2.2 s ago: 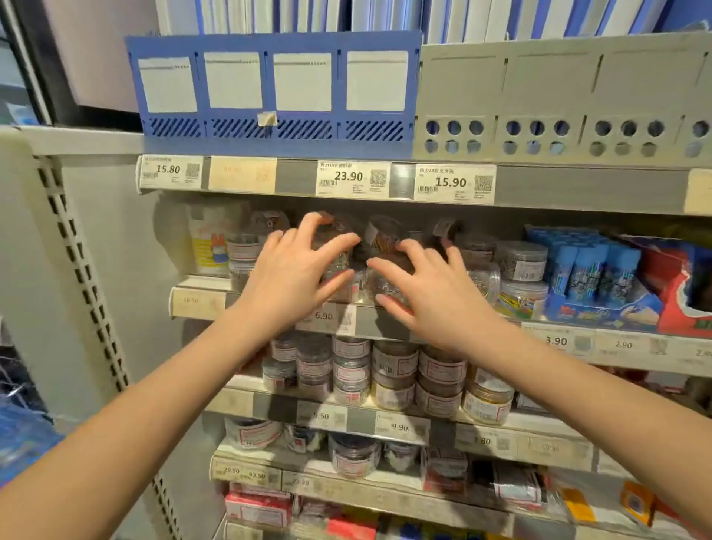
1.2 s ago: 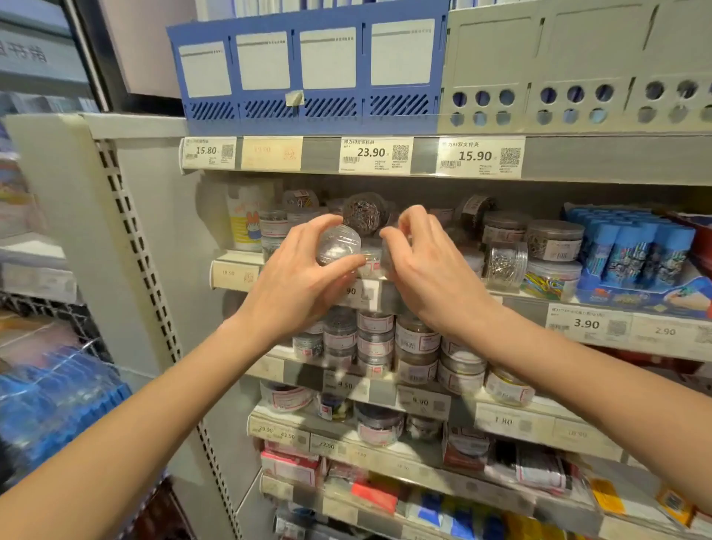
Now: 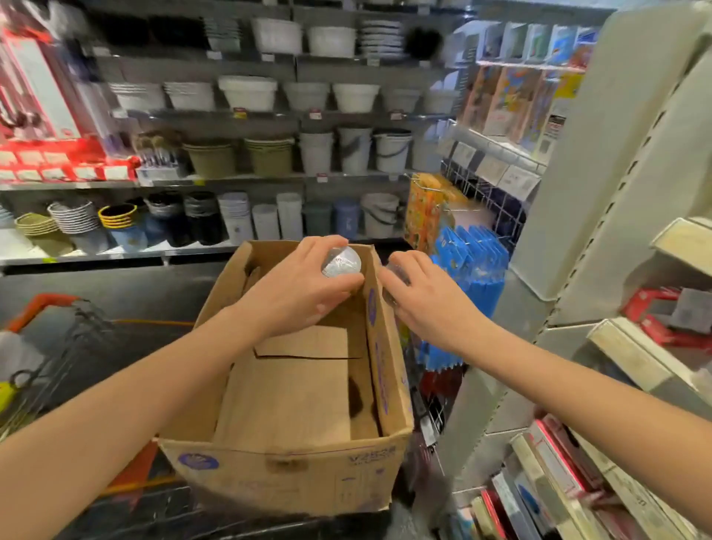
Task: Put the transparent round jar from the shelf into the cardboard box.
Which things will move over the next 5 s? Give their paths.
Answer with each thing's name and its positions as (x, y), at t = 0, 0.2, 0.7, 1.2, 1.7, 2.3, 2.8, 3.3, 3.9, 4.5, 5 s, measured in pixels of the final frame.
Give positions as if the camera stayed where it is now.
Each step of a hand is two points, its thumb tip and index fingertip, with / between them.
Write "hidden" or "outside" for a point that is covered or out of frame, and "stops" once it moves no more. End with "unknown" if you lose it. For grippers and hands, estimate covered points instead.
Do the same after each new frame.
transparent round jar of silver pins: (342, 263) (303, 293) (290, 328) (275, 362) (274, 363) (271, 364) stops
transparent round jar of silver pins: (395, 274) (349, 289) (323, 320) (300, 357) (289, 362) stops
left hand: (341, 296)/(356, 278) (299, 324)/(317, 303) (286, 343)/(300, 333) (276, 370)/(280, 344) (276, 372)/(278, 340) (285, 349)/(294, 315) (384, 278)/(393, 232) outside outside outside outside
right hand: (405, 296)/(384, 271) (365, 316)/(346, 299) (319, 331)/(321, 320) (289, 368)/(293, 353) (281, 374)/(288, 346) (299, 353)/(312, 316) (426, 294)/(447, 248) outside outside outside outside

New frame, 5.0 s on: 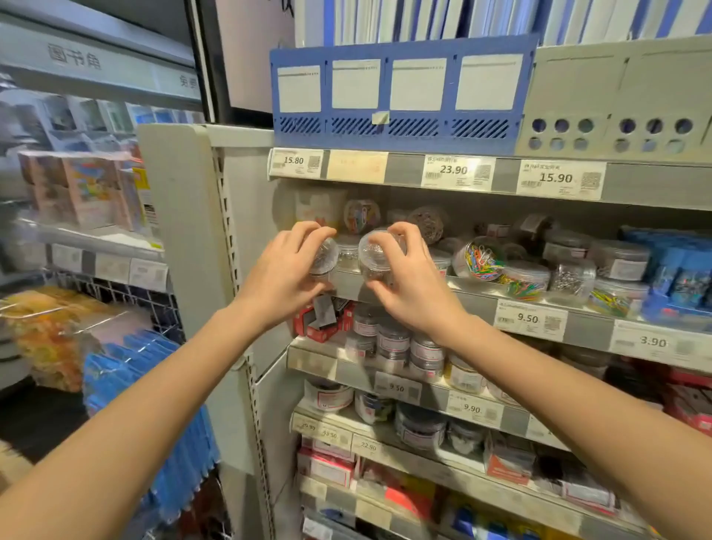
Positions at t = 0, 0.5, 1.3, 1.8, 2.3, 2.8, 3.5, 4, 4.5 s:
transparent round jar of silver pins: (322, 255) (56, 432) outside outside outside outside hidden hidden hidden
transparent round jar of silver pins: (377, 253) (157, 410) outside outside outside outside outside stops
left hand: (327, 286)/(330, 233) (69, 478)/(75, 391) outside outside outside outside outside (216, 380)/(210, 319) (348, 271)/(345, 234)
right hand: (375, 281)/(370, 244) (159, 450)/(127, 406) outside outside outside outside outside (250, 355)/(247, 302) (369, 286)/(379, 253)

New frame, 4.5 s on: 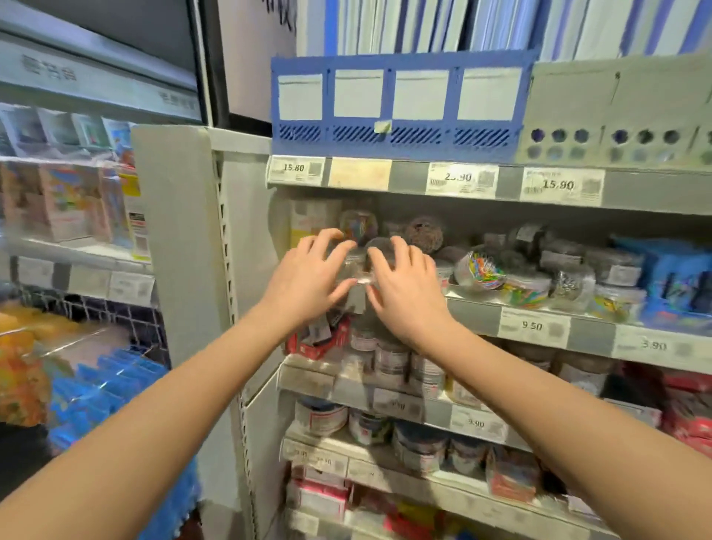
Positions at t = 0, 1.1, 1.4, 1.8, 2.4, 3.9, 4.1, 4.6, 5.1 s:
transparent round jar of silver pins: (352, 265) (351, 243) (297, 286) outside outside outside outside outside outside
transparent round jar of silver pins: hidden (388, 247) (337, 292) (74, 485) outside outside outside outside outside
left hand: (351, 280)/(346, 243) (364, 260)/(363, 239) (313, 301)/(311, 274) outside outside outside outside outside (104, 507)/(92, 423)
right hand: (372, 295)/(381, 262) (383, 261)/(382, 244) (334, 312)/(322, 271) (82, 503)/(59, 436) outside outside outside outside (166, 492)/(166, 419)

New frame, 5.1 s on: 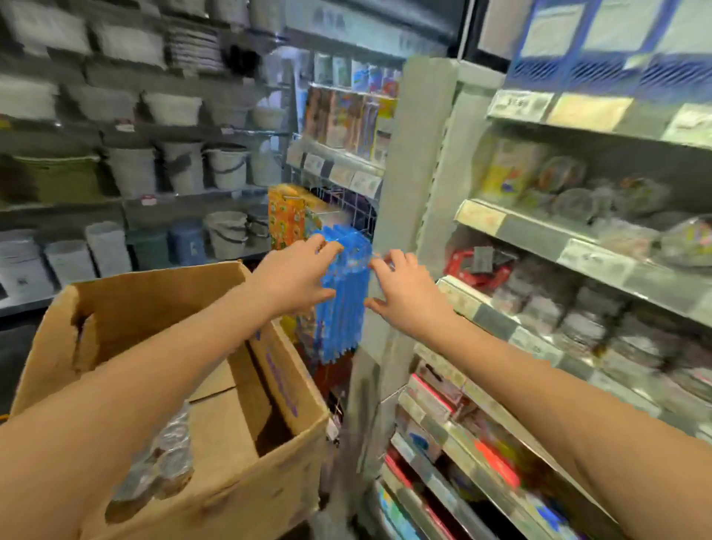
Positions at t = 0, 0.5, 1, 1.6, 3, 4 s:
transparent round jar of colorful pins: (561, 175) (561, 175) (561, 175) (561, 175) (497, 193) (210, 327)
transparent round jar of silver pins: hidden hidden hidden hidden (549, 203) (245, 327)
left hand: (336, 289)/(340, 246) (513, 227)/(522, 188) (566, 188)/(567, 170) (562, 187)/(577, 174) (500, 210)/(503, 176) (213, 342)/(216, 306)
right hand: (363, 300)/(371, 263) (536, 241)/(553, 217) (579, 227)/(595, 210) (594, 227)/(608, 217) (537, 226)/(541, 192) (238, 345)/(240, 306)

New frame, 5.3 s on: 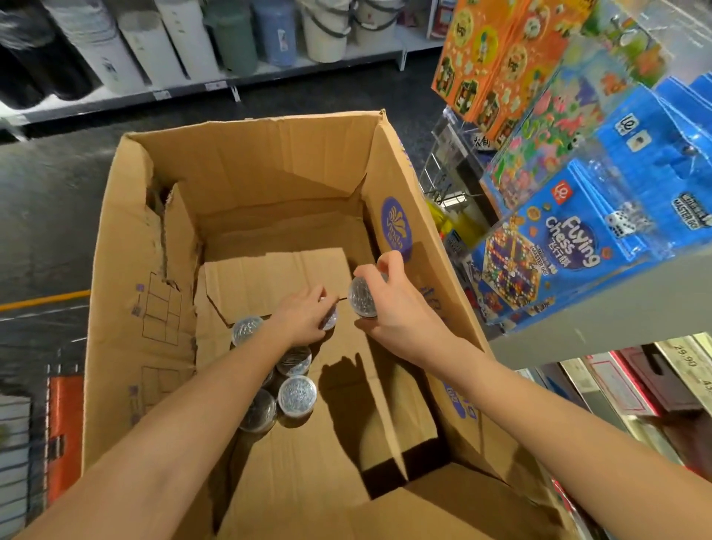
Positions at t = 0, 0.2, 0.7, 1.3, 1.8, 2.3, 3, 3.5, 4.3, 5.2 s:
transparent round jar of silver pins: (364, 296) (362, 298) (357, 297) (323, 295) (247, 326) stops
left hand: (326, 327)/(332, 303) (327, 327)/(336, 301) (327, 330)/(336, 307) (274, 325)/(283, 273) (218, 325)/(227, 274) (207, 301)/(209, 256) (347, 268)/(377, 199) unknown
right hand: (360, 319)/(357, 276) (360, 322)/(355, 282) (345, 315)/(345, 277) (318, 317)/(314, 279) (235, 340)/(240, 307) (234, 352)/(229, 311) (406, 321)/(416, 220) unknown

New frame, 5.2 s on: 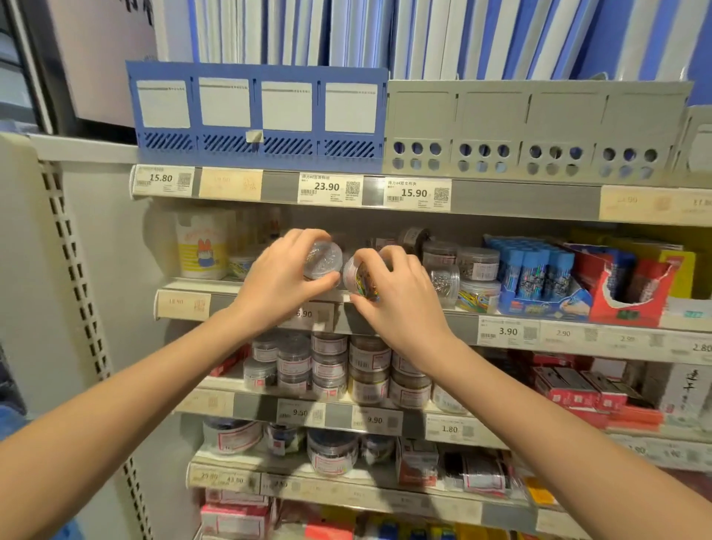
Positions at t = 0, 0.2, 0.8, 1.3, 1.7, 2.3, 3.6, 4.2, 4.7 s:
transparent round jar of silver pins: (323, 261) (304, 298) outside outside outside outside outside outside hidden
transparent round jar of colorful paper clips: (363, 275) (357, 312) outside outside outside outside outside outside hidden
left hand: (338, 275)/(328, 242) (322, 316)/(308, 273) outside outside outside outside outside outside (234, 386)/(230, 335)
right hand: (357, 297)/(361, 264) (354, 331)/(338, 276) outside/(45, 522) outside outside outside outside outside (265, 381)/(270, 325)

